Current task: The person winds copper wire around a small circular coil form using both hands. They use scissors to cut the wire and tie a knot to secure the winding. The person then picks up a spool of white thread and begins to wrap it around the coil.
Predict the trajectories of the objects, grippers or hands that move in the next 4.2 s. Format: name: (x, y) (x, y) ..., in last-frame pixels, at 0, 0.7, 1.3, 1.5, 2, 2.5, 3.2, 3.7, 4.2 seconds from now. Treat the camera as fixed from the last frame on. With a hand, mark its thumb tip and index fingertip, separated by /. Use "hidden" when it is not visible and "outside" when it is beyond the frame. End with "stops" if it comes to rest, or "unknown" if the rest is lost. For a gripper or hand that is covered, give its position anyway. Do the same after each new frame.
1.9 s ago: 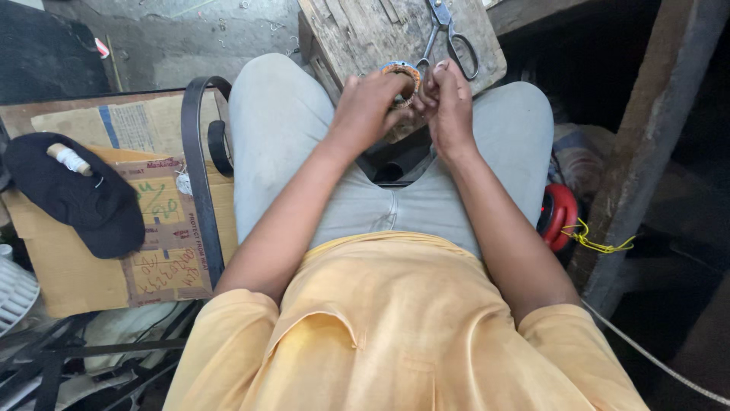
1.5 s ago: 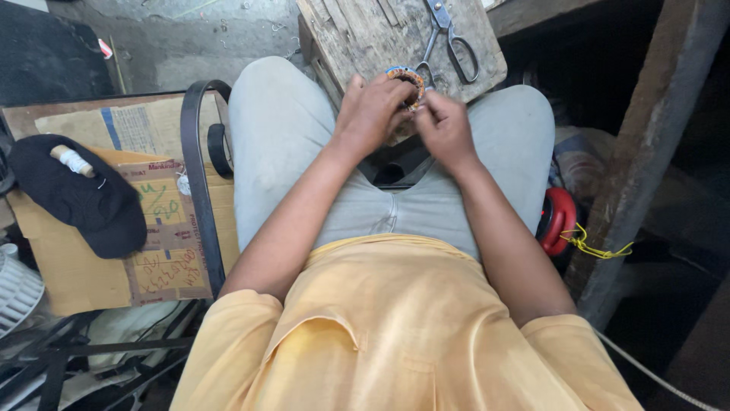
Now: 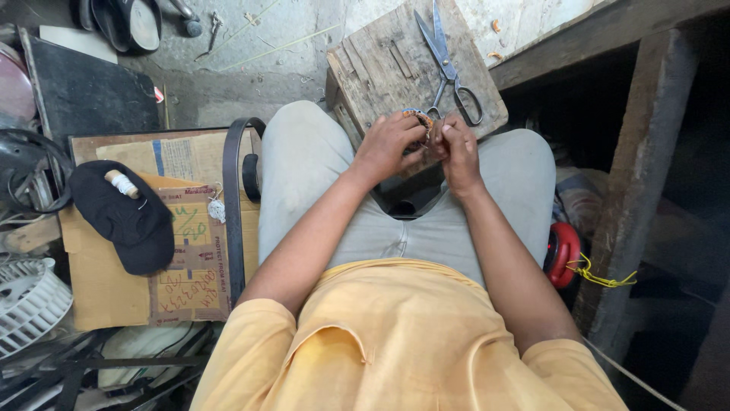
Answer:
left hand: (423, 154)/(422, 139) (422, 155)/(422, 137) (425, 154)/(425, 136) (423, 152)/(422, 137) (422, 153)/(418, 143) (420, 153)/(416, 142) (424, 146)/(417, 140) (412, 116)/(406, 112) (413, 113)/(410, 110)
right hand: (445, 126)/(444, 138) (434, 132)/(434, 144) (445, 133)/(447, 145) (441, 139)/(441, 149) (442, 127)/(440, 141) (430, 83)/(430, 101) (423, 81)/(420, 96) (472, 113)/(477, 104) (451, 127)/(466, 107)

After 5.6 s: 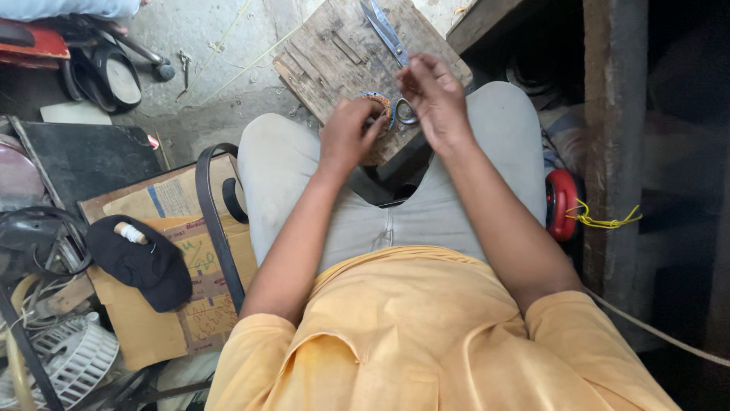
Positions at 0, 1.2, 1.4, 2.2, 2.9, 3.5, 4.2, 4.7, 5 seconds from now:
left hand: (385, 120)/(378, 114) (381, 116)/(379, 110) (378, 119)/(374, 112) (372, 123)/(377, 122) (371, 117)/(368, 107) (362, 104)/(364, 104) (378, 123)/(363, 110) (376, 122)/(364, 108) (375, 124)/(372, 115)
right hand: (419, 66)/(415, 62) (401, 130)/(400, 132) (401, 132)/(399, 130) (397, 130)/(400, 121) (394, 133)/(392, 116) (383, 127)/(382, 115) (392, 111)/(392, 110) (395, 108)/(395, 110) (382, 90)/(385, 95)

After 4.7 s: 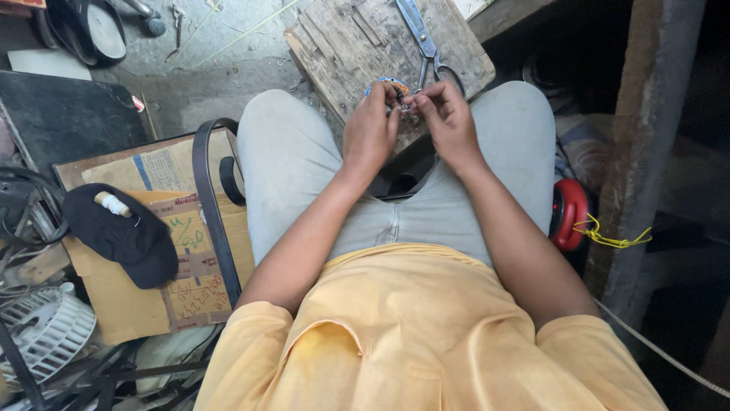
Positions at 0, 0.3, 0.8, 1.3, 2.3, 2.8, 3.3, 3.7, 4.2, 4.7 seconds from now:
large metal scissors: (428, 48) (428, 48) (428, 48) (428, 48) (428, 48) (428, 48) (428, 48) (431, 54) (462, 154) (421, 173)
left hand: (399, 110)/(389, 94) (399, 112)/(397, 102) (401, 122)/(397, 111) (403, 125)/(395, 116) (401, 129)/(397, 121) (400, 121)/(395, 104) (400, 102)/(396, 103) (396, 100)/(389, 97) stops
right hand: (421, 97)/(420, 98) (410, 75)/(412, 81) (412, 96)/(417, 97) (415, 115)/(423, 113) (412, 105)/(409, 116) (405, 92)/(412, 96) (447, 67)/(447, 57) (432, 112)/(445, 87) (512, 187)/(467, 200) (458, 184)/(431, 217)

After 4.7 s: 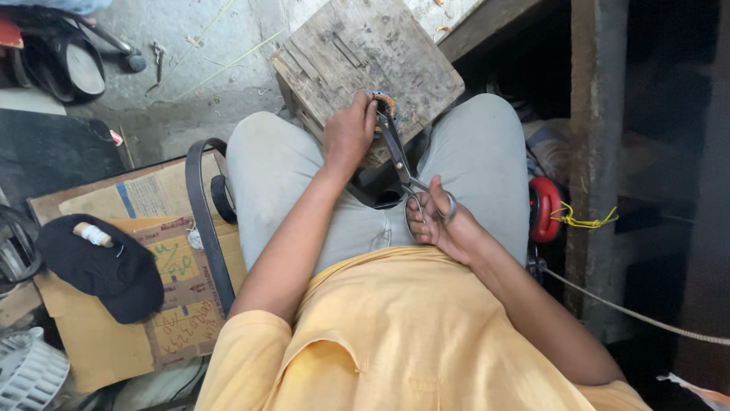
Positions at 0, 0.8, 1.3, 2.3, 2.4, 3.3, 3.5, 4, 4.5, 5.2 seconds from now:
large metal scissors: (404, 171) (392, 165) (398, 166) (423, 130) (414, 97) (395, 75) (393, 72) stops
piece of white thread: hidden hidden hidden (362, 103) (366, 102) (340, 86) (314, 78) (372, 102) (371, 104) (365, 92)
left hand: (376, 104)/(367, 104) (374, 106)/(365, 104) (374, 107)/(365, 107) (356, 94)/(364, 93) (357, 93)/(367, 91) (345, 91)/(345, 84) (319, 83)/(319, 78) (368, 108)/(370, 105) (356, 99)/(361, 102) (348, 91)/(339, 72)
right hand: (438, 177)/(417, 211) (405, 152)/(399, 189) (410, 149)/(411, 190) (412, 160)/(439, 169) (404, 127)/(427, 125) (404, 105)/(397, 99) (407, 109)/(405, 99) (377, 100)/(379, 92) (388, 96)/(386, 98) (376, 110)/(383, 107)

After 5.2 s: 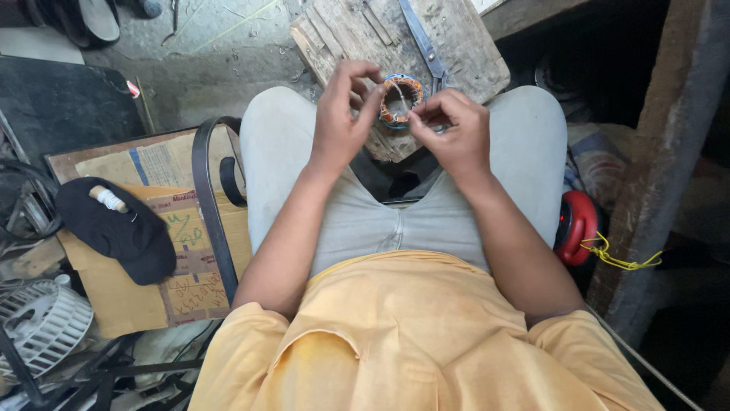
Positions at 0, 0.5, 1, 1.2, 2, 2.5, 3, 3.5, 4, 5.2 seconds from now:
piece of white thread: (400, 96) (403, 99) (399, 112) (397, 111) (410, 89) (399, 90) (398, 99) (399, 94) (399, 95) (408, 102)
left hand: (381, 92)/(373, 71) (399, 104)/(384, 85) (397, 105)/(376, 89) (396, 106)/(370, 90) (349, 72)/(322, 58) (392, 93)/(375, 82) (393, 93)/(375, 86) (392, 91)/(373, 87) (390, 97)/(372, 89) (399, 112)/(368, 92)
right hand: (410, 116)/(419, 114) (408, 118)/(420, 117) (406, 126)/(414, 121) (407, 125)/(415, 122) (426, 106)/(434, 104) (422, 114)/(426, 106) (418, 118)/(422, 110) (422, 112)/(427, 105) (418, 117)/(422, 109) (402, 121)/(405, 110)

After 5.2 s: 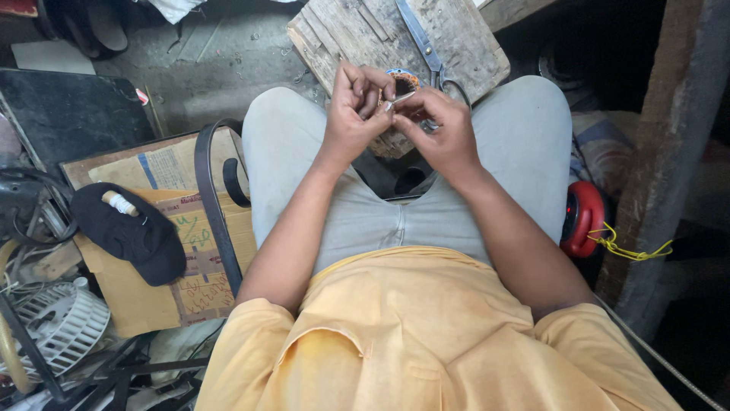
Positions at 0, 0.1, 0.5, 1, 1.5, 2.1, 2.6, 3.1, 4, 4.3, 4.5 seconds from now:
piece of white thread: (400, 99) (399, 98) (398, 99) (398, 99) (397, 104) (399, 95) (421, 128) (427, 161) (436, 195) (424, 202) (419, 203)
thin copper wire piece: hidden hidden hidden hidden hidden hidden hidden (503, 199) (484, 226) hidden hidden
left hand: (393, 110)/(360, 91) (389, 104)/(358, 89) (388, 104)/(360, 93) (389, 103)/(361, 93) (389, 117)/(360, 94) (366, 97)/(350, 94) (415, 150)/(377, 147) (419, 178)/(376, 170) (428, 191)/(377, 178) (419, 194)/(372, 175) (420, 192)/(371, 172)
right hand: (395, 119)/(398, 108) (397, 115)/(401, 103) (402, 113)/(403, 102) (400, 115)/(401, 105) (402, 111)/(404, 103) (410, 109)/(412, 103) (434, 155)/(438, 145) (441, 185)/(447, 175) (435, 193)/(447, 183) (428, 198)/(450, 185) (432, 203)/(448, 189)

